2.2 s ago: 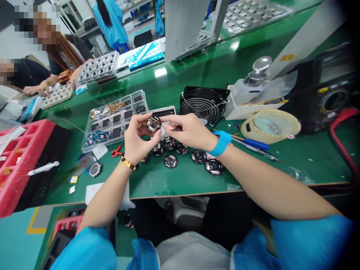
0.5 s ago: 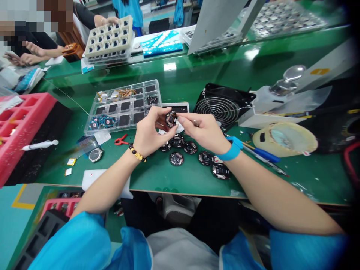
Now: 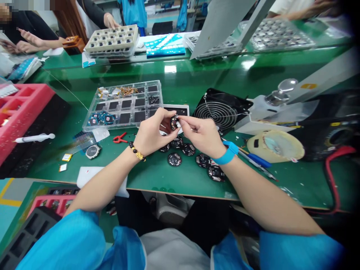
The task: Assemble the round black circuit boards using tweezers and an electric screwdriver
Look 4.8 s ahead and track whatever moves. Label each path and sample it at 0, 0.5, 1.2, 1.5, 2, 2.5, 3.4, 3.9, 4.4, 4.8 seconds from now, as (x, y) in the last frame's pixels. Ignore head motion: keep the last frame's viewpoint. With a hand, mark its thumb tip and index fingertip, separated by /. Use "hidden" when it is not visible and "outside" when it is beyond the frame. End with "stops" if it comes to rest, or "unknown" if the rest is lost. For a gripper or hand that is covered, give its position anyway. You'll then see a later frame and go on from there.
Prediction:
round black circuit board: (175, 122) (171, 118) (172, 116) (172, 115) (174, 117) (177, 120) stops
left hand: (179, 130)/(174, 115) (178, 129)/(171, 113) (180, 126)/(173, 109) (179, 126)/(173, 108) (173, 127)/(177, 109) (174, 127)/(185, 110) (175, 128)/(186, 109) (176, 130)/(184, 109) (177, 132)/(188, 110) (179, 132)/(186, 110)
right hand: (181, 124)/(173, 122) (182, 123)/(174, 120) (180, 119)/(175, 118) (181, 121)/(175, 125) (182, 124)/(186, 132) (181, 128)/(181, 132) (182, 130)/(184, 135) (184, 129)/(188, 136) (185, 130)/(187, 138) (184, 129)/(188, 139)

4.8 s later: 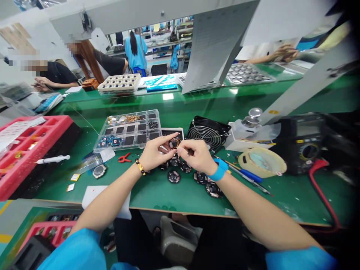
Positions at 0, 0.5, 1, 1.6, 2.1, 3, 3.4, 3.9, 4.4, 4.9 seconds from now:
round black circuit board: (174, 143) (169, 139) (170, 137) (170, 137) (170, 138) (172, 140) (173, 140) (171, 138) (170, 141) (168, 141)
black tweezers: (188, 150) (195, 136) (189, 137) (187, 139) (187, 140) (184, 140) (185, 140) (189, 133) (187, 139) (183, 145)
left hand: (175, 151)/(179, 134) (170, 145)/(174, 130) (167, 138)/(165, 134) (170, 139)/(164, 136) (171, 140)/(168, 138) (175, 146)/(170, 141) (176, 147)/(171, 142) (173, 144)/(172, 135) (173, 143)/(169, 143) (173, 142)/(167, 144)
right hand: (178, 149)/(182, 158) (184, 132)/(180, 137) (178, 134)/(175, 141) (178, 135)/(172, 139) (177, 136)/(173, 142) (177, 138)/(173, 143) (177, 138)/(174, 144) (181, 132)/(175, 136) (176, 137)/(172, 137) (179, 144)/(175, 144)

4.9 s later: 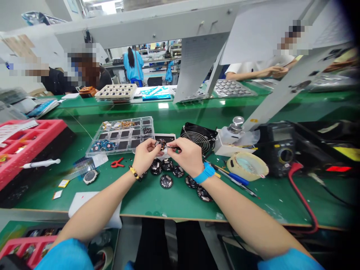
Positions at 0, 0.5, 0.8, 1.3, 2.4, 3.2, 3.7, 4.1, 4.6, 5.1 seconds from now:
right hand: (171, 148)/(167, 148) (163, 148)/(163, 151) (162, 149)/(162, 152) (169, 142)/(165, 143) (165, 144)/(162, 149) stops

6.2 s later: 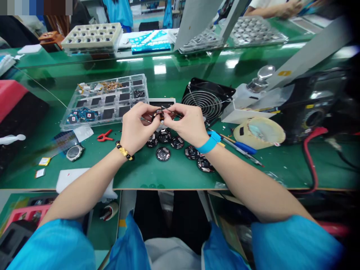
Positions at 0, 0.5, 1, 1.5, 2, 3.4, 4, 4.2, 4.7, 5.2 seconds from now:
round black circuit board: (160, 115) (155, 112) (158, 116) (153, 111) (153, 109) (148, 105) (149, 102) (154, 105) (154, 111) (153, 112)
black tweezers: (174, 113) (176, 107) (177, 110) (169, 123) (177, 109) (168, 120) (171, 112) (171, 112) (176, 110) (174, 113)
left hand: (158, 117)/(161, 112) (159, 112)/(159, 107) (162, 116)/(163, 110) (155, 112)/(156, 107) (156, 108)/(154, 99) (150, 104)/(145, 101) (149, 102)/(143, 99) (153, 105)/(148, 101) (159, 110)/(155, 106) (158, 110)/(154, 106)
right hand: (165, 116)/(164, 118) (163, 107)/(163, 117) (165, 108)/(165, 116) (163, 124)/(159, 124) (170, 107)/(168, 108) (162, 119)/(160, 117) (162, 110)/(160, 117) (159, 111)/(157, 113) (163, 105)/(160, 112) (163, 109)/(157, 110)

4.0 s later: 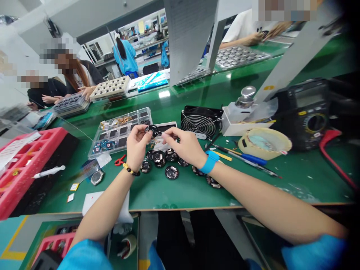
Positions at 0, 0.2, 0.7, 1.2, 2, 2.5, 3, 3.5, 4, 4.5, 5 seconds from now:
round black circuit board: (152, 131) (157, 133) (158, 137) (156, 138) (159, 140) (159, 140) (159, 140) (159, 139) (151, 143) hidden hidden
black tweezers: (171, 137) (172, 136) (175, 134) (174, 137) (174, 137) (175, 133) (173, 138) (174, 138) (180, 130) (174, 137) (176, 134)
small gold component: hidden hidden hidden hidden hidden (168, 140) (167, 142) (168, 143) (171, 131) hidden hidden
left hand: (152, 131)/(148, 129) (155, 133)/(151, 130) (161, 136)/(158, 133) (160, 136)/(157, 133) (162, 138)/(159, 136) (161, 138)/(158, 136) (161, 138)/(159, 135) (161, 137)/(155, 135) (154, 139)/(159, 135) (168, 140)/(167, 141) (162, 139)/(161, 139)
right hand: (163, 136)/(163, 141) (161, 136)/(160, 138) (164, 132)/(163, 137) (164, 135)/(160, 136) (167, 138)/(163, 138) (167, 137)/(165, 140) (170, 138)/(168, 139) (171, 138)/(169, 139) (169, 129)/(169, 131) (168, 135)/(165, 134) (165, 133)/(165, 137)

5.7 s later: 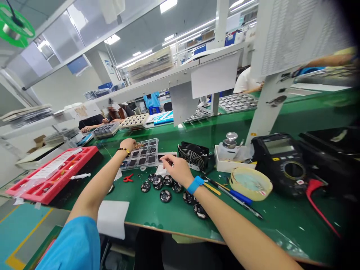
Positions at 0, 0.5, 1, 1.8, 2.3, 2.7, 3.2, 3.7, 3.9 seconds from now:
black tweezers: (168, 161) (168, 164) (170, 160) (162, 164) (154, 175) (153, 181) (154, 185) (156, 175) (159, 161)
left hand: (138, 144)/(136, 143) (137, 144)/(135, 143) (137, 143)/(135, 144) (142, 212)/(144, 193) (142, 209)/(143, 198) (148, 195)/(144, 191) (150, 202)/(144, 200) (122, 198)/(125, 200) (137, 208)/(135, 194)
right hand: (162, 160)/(161, 164) (163, 162)/(161, 165) (164, 159)/(163, 162) (157, 169)/(158, 169) (147, 183)/(152, 183) (146, 191)/(150, 190) (147, 197)/(149, 195) (148, 178)/(154, 181) (152, 163)/(154, 169)

